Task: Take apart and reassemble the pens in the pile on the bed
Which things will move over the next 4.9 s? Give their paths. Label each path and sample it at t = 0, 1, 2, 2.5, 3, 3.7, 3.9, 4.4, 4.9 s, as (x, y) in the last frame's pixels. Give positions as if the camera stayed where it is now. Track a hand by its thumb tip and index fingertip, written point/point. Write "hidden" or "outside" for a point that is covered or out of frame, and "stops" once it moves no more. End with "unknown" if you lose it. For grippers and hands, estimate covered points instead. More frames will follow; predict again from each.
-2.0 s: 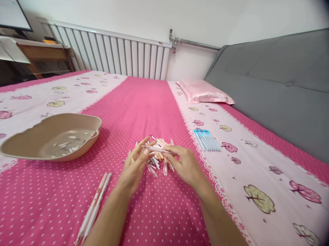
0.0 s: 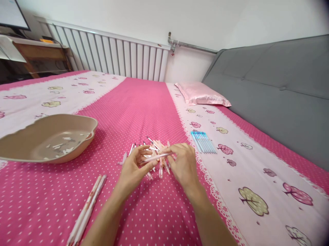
pink pen with red print: (85, 208) (85, 208) (86, 211) (86, 212) (98, 182) (143, 155) (144, 149) (147, 157) (144, 160)
left hand: (156, 160)/(151, 148) (145, 151)/(144, 165) (132, 154)/(128, 154) (102, 195)/(90, 202) (118, 165)/(116, 157) (153, 156)/(155, 149) (150, 157)/(153, 151) (146, 157)/(142, 139) (136, 147)/(143, 139)
right hand: (169, 155)/(162, 153) (166, 148)/(163, 147) (168, 153)/(166, 147) (168, 155)/(167, 147) (167, 151)/(167, 144) (150, 158)/(144, 163) (158, 152)/(155, 151) (155, 156)/(154, 169) (153, 158)/(145, 169)

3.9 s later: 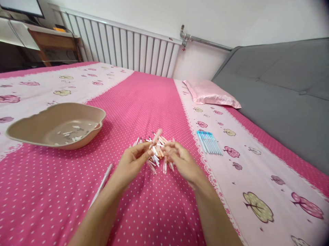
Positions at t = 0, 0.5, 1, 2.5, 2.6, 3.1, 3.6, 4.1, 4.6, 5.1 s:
pink pen with red print: (154, 142) (157, 150) (156, 152) (154, 148) (155, 145) (156, 146) stops
left hand: (157, 151)/(160, 146) (153, 150)/(151, 132) (145, 140)/(152, 132) (147, 140)/(146, 152) (148, 141)/(147, 151) (150, 146)/(150, 141) (151, 146)/(149, 137) (153, 145)/(152, 149) (151, 143)/(158, 141) (154, 144)/(155, 149)
right hand: (165, 147)/(161, 146) (162, 151)/(159, 163) (160, 152)/(152, 162) (159, 151)/(155, 147) (162, 149)/(158, 146) (161, 151)/(156, 146) (162, 151)/(157, 147) (162, 152)/(158, 149) (164, 151)/(160, 147) (162, 153)/(159, 151)

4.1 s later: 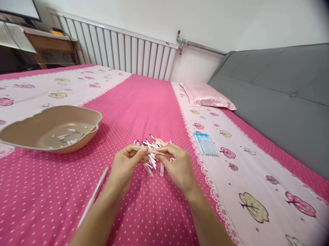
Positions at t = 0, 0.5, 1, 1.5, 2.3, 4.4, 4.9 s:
pink pen with red print: (150, 150) (152, 148) (151, 150) (151, 149) (143, 147) hidden hidden
pale pink pen: (94, 197) (94, 197) (94, 197) (94, 197) hidden (112, 182) (142, 169)
left hand: (149, 148)/(148, 151) (148, 146)/(155, 143) (150, 146)/(152, 151) (148, 146)/(148, 140) (131, 139)/(128, 144) (126, 169)/(125, 169) (140, 155)/(146, 163)
right hand: (158, 154)/(154, 151) (160, 153)/(156, 149) (159, 156)/(156, 153) (159, 154)/(155, 152) (167, 154)/(162, 151) (169, 148)/(167, 139) (159, 155)/(158, 153)

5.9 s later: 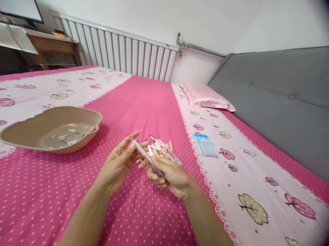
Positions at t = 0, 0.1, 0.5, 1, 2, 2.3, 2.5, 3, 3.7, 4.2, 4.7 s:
pale pink pen: (147, 156) (147, 157) (146, 156) (146, 154) (147, 153) (145, 154) (139, 151) (141, 151) hidden hidden hidden
left hand: (137, 143)/(139, 134) (137, 144)/(140, 135) (136, 143)/(139, 140) (139, 143)/(139, 143) (141, 147)/(141, 143) (140, 144)/(133, 150) (130, 140)/(124, 148) (133, 142)/(127, 147) (144, 152)/(143, 141) (140, 151)/(139, 142) (141, 149)/(138, 142)
right hand: (151, 157)/(141, 168) (151, 157)/(142, 170) (152, 156)/(151, 172) (150, 158)/(150, 169) (151, 158)/(146, 156) (150, 159)/(147, 155) (158, 155)/(154, 152) (157, 154)/(154, 156) (165, 153)/(164, 140) (178, 144)/(183, 135) (197, 147)/(221, 149)

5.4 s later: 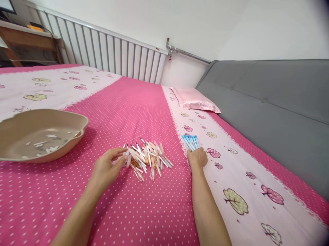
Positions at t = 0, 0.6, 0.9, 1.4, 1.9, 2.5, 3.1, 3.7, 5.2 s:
bunch of blue pens: (192, 143) (187, 139) (163, 137) (142, 162) (152, 154) (146, 156) (137, 144) (115, 165) (131, 179)
left hand: (129, 156)/(127, 150) (127, 155)/(125, 149) (126, 154)/(121, 145) (132, 166)/(140, 151) (129, 158)/(130, 149) (126, 154)/(129, 149) unknown
right hand: (191, 149)/(199, 150) (187, 147)/(192, 145) (170, 148)/(171, 144) (160, 170)/(159, 164) (169, 163)/(172, 160) (168, 166)/(165, 162) (149, 160)/(148, 151) (143, 160)/(143, 164) (155, 143)/(157, 142)

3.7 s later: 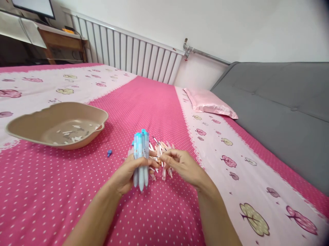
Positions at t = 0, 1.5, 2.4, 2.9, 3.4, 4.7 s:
bunch of blue pens: (141, 159) (152, 175) (130, 157) (118, 148) (124, 151) (118, 148)
single blue pen: hidden hidden (157, 144) (147, 147) (146, 156) (149, 151)
light blue pen cap: hidden (173, 141) (161, 142) (154, 143) stops
left hand: (153, 163)/(155, 156) (160, 184)/(160, 182) unknown
right hand: (161, 157)/(159, 161) (172, 142)/(173, 141) (174, 143)/(177, 144) (161, 152)/(164, 152) (149, 160)/(146, 171) (155, 155)/(150, 148)

